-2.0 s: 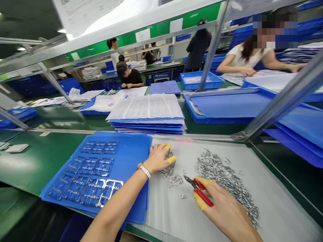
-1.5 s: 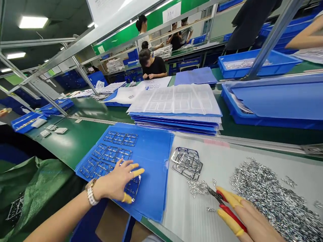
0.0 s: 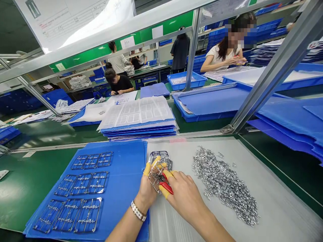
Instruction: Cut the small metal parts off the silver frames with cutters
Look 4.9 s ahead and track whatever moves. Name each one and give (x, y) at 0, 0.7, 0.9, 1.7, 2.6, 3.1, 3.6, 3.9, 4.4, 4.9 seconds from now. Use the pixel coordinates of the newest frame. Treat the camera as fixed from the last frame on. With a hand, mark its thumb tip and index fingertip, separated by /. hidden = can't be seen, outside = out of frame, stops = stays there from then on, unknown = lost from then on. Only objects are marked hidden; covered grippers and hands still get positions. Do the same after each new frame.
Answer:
red-handled cutters: (165, 183) (165, 185) (171, 180) (171, 180) (177, 185) (177, 185) (175, 185) (173, 192) (171, 191) (182, 177)
silver frame: (156, 176) (158, 179) (159, 180) (160, 182) (161, 179) (162, 180) (161, 180) (160, 176) (161, 176) (166, 174)
left hand: (150, 161)/(160, 157) (150, 163)/(162, 160) (151, 163)/(164, 162) (153, 164)/(165, 163) (151, 163)/(164, 162) (152, 163)/(165, 163) (151, 163)/(164, 163) (149, 161)/(162, 158) (150, 161)/(163, 160) (160, 169)/(163, 159)
right hand: (165, 184)/(163, 173) (168, 186)/(166, 176) (173, 180)/(171, 170) (176, 181)/(174, 174) (179, 185)/(180, 181) (178, 186)/(180, 182) (181, 188)/(179, 183) (175, 192)/(175, 186) (174, 193)/(173, 186) (175, 177)/(174, 170)

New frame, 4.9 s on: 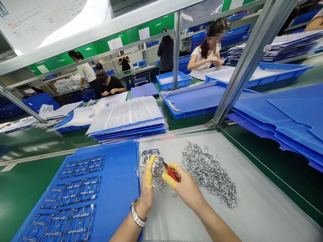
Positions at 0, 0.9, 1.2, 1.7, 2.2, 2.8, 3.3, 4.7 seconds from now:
red-handled cutters: (171, 172) (159, 181) (157, 181) (158, 182) (166, 177) (165, 176) (168, 182) (162, 188)
silver frame: (155, 171) (149, 180) (149, 179) (150, 180) (154, 182) (154, 181) (152, 180) (151, 176)
left hand: (150, 167)/(153, 157) (141, 163)/(152, 162) (143, 165)/(152, 159) (143, 166)/(152, 160) (145, 165)/(159, 162) (145, 165)/(158, 164) (140, 163)/(156, 162) (139, 164)/(151, 159)
right hand: (164, 173)/(164, 167) (159, 182)/(156, 173) (157, 184)/(156, 175) (161, 183)/(160, 178) (166, 176)/(166, 172) (168, 177)/(168, 174) (168, 181)/(170, 178) (163, 187)/(160, 179)

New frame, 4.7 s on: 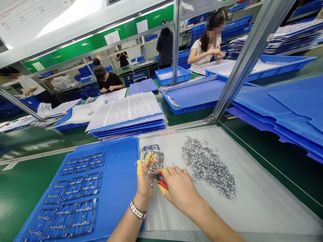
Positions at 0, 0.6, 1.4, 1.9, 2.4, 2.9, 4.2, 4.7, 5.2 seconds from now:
red-handled cutters: (162, 182) (162, 183) (188, 179) (175, 176) (179, 182) (179, 186) (154, 176) stops
silver frame: (152, 170) (151, 170) (155, 161) (149, 155) stops
silver frame: (83, 217) (83, 217) (83, 217) (84, 218) (99, 212) (117, 184) (145, 173) stops
left hand: (139, 159)/(152, 154) (139, 159)/(151, 154) (157, 157)/(155, 145) (86, 229)/(92, 204) (106, 216)/(112, 193) (126, 190)/(127, 166) (140, 160)/(149, 154) stops
right hand: (163, 181)/(161, 173) (167, 183)/(163, 178) (184, 181)/(181, 169) (174, 179)/(170, 168) (177, 184)/(173, 173) (178, 188)/(171, 178) (156, 176)/(153, 170) stops

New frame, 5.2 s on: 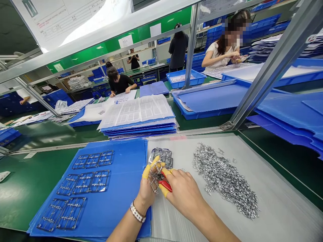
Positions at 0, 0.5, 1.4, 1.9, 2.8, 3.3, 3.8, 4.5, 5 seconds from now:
red-handled cutters: (164, 181) (164, 182) (171, 178) (171, 177) (173, 182) (171, 181) (168, 187) (168, 188) (175, 174)
left hand: (150, 164)/(158, 158) (151, 164)/(159, 158) (151, 164)/(163, 161) (152, 164)/(162, 160) (149, 163)/(162, 160) (149, 163)/(160, 160) (147, 161)/(159, 158) (147, 163)/(159, 159) (162, 180)/(153, 158)
right hand: (165, 182)/(163, 175) (167, 183)/(163, 171) (172, 177)/(171, 170) (172, 176)/(171, 171) (176, 182)/(176, 178) (176, 182)/(174, 178) (172, 188)/(170, 183) (174, 190)/(170, 183) (168, 173)/(167, 166)

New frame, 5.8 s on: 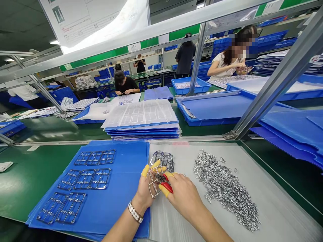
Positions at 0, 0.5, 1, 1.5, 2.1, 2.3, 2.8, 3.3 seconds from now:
red-handled cutters: (166, 184) (164, 183) (170, 181) (171, 180) (173, 187) (173, 186) (173, 187) (168, 190)
left hand: (149, 163)/(160, 160) (152, 165)/(160, 160) (149, 164)/(163, 164) (155, 169)/(163, 164) (148, 163)/(161, 162) stops
right hand: (164, 183)/(165, 179) (162, 184)/(164, 179) (169, 181)/(172, 177) (171, 180)/(174, 179) (172, 186)/(176, 184) (172, 185)/(175, 183) (175, 188)/(175, 185) (167, 190)/(169, 188)

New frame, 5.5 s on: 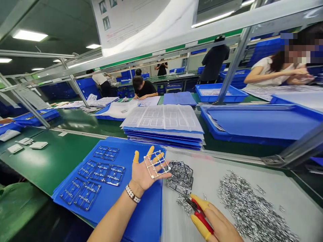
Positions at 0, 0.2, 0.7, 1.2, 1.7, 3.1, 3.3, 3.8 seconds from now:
red-handled cutters: (198, 211) (197, 209) (182, 199) (182, 199) (191, 198) (190, 198) (193, 203) (190, 200)
silver frame: (157, 164) (169, 176) (174, 191) (174, 190) (176, 193) (177, 197) (176, 190) (178, 191)
left hand: (139, 151)/(154, 147) (157, 159)/(167, 157) (171, 177)/(178, 171) (172, 178)/(179, 171) (170, 177)/(182, 178) (173, 179)/(185, 181) (169, 173)/(182, 174) (171, 174)/(182, 173)
right hand: (196, 214)/(189, 196) (195, 212)/(191, 196) (184, 200)/(181, 192) (183, 200)/(182, 194) (192, 199)/(193, 194) (195, 203)/(194, 196) (196, 205)/(197, 201) (195, 203)/(195, 200)

